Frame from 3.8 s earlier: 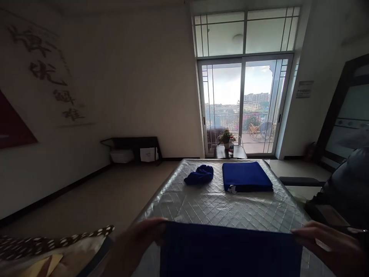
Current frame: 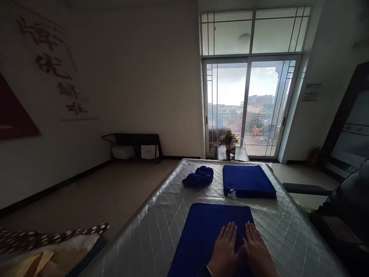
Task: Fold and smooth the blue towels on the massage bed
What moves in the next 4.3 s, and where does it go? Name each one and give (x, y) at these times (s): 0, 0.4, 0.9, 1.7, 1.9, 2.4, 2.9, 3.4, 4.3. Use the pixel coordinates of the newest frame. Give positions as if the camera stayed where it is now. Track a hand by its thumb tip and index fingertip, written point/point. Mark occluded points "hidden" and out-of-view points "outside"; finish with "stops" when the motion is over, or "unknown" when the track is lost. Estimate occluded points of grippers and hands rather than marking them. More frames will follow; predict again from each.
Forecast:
left hand: (242, 245)/(238, 226) (200, 240)/(193, 222) (200, 233)/(189, 221) (207, 213)/(198, 204) (203, 212)/(194, 205) (218, 209)/(210, 203) (222, 213)/(216, 205) (202, 212)/(194, 204) (241, 218)/(237, 208)
right hand: (244, 242)/(242, 227) (244, 241)/(246, 227) (240, 218)/(242, 208) (242, 219)/(243, 208) (241, 217)/(242, 207) (242, 216)/(242, 206) (242, 216)/(243, 206) (248, 210)/(245, 205) (249, 212)/(243, 208)

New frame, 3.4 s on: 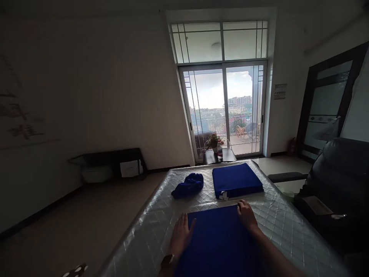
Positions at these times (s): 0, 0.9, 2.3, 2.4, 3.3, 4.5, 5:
left hand: (195, 219)/(187, 213) (233, 215)/(229, 206) (223, 216)/(217, 207) (212, 217)/(206, 209) (184, 214)/(185, 214) (174, 212)/(173, 210) (134, 241)/(133, 239)
right hand: (239, 205)/(236, 202) (239, 207)/(234, 205) (233, 215)/(234, 205) (233, 215)/(234, 205) (234, 213)/(235, 204) (248, 201)/(247, 199) (298, 225)/(301, 225)

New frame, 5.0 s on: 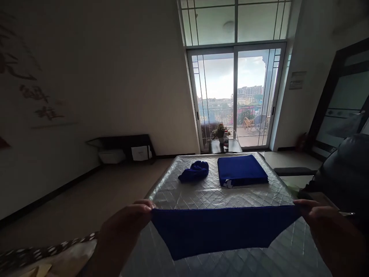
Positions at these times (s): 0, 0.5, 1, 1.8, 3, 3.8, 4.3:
left hand: (148, 215)/(147, 213) (142, 222)/(145, 219) (199, 201)/(196, 201) (202, 199)/(206, 197) (226, 205)/(218, 197) (204, 215)/(195, 207) (251, 229)/(246, 214)
right hand: (308, 219)/(311, 219) (304, 222)/(298, 223) (252, 198)/(249, 200) (242, 206)/(241, 197) (244, 211)/(246, 200) (244, 210)/(245, 200) (248, 227)/(244, 214)

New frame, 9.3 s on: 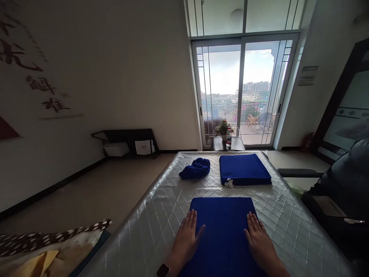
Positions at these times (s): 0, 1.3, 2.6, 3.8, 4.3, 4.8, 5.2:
left hand: (206, 227)/(197, 213) (221, 206)/(216, 197) (243, 209)/(237, 197) (202, 204)/(195, 197) (226, 205)/(219, 195) (222, 206)/(215, 197) (203, 206)/(196, 198)
right hand: (246, 231)/(246, 216) (242, 207)/(244, 197) (243, 212)/(244, 200) (241, 207)/(244, 197) stops

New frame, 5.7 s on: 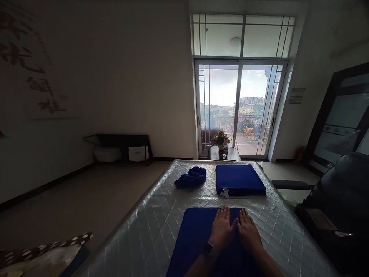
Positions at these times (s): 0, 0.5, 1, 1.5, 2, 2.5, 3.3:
left hand: (235, 218)/(228, 207) (211, 220)/(205, 210) (200, 218)/(192, 209) (231, 215)/(226, 205) (209, 215)/(204, 207) (200, 215)/(193, 207) (240, 218)/(237, 208)
right hand: (239, 225)/(239, 213) (238, 223)/(240, 211) (237, 217)/(239, 207) (238, 219)/(238, 208) (238, 218)/(239, 208) (236, 217)/(236, 208) (238, 219)/(235, 208)

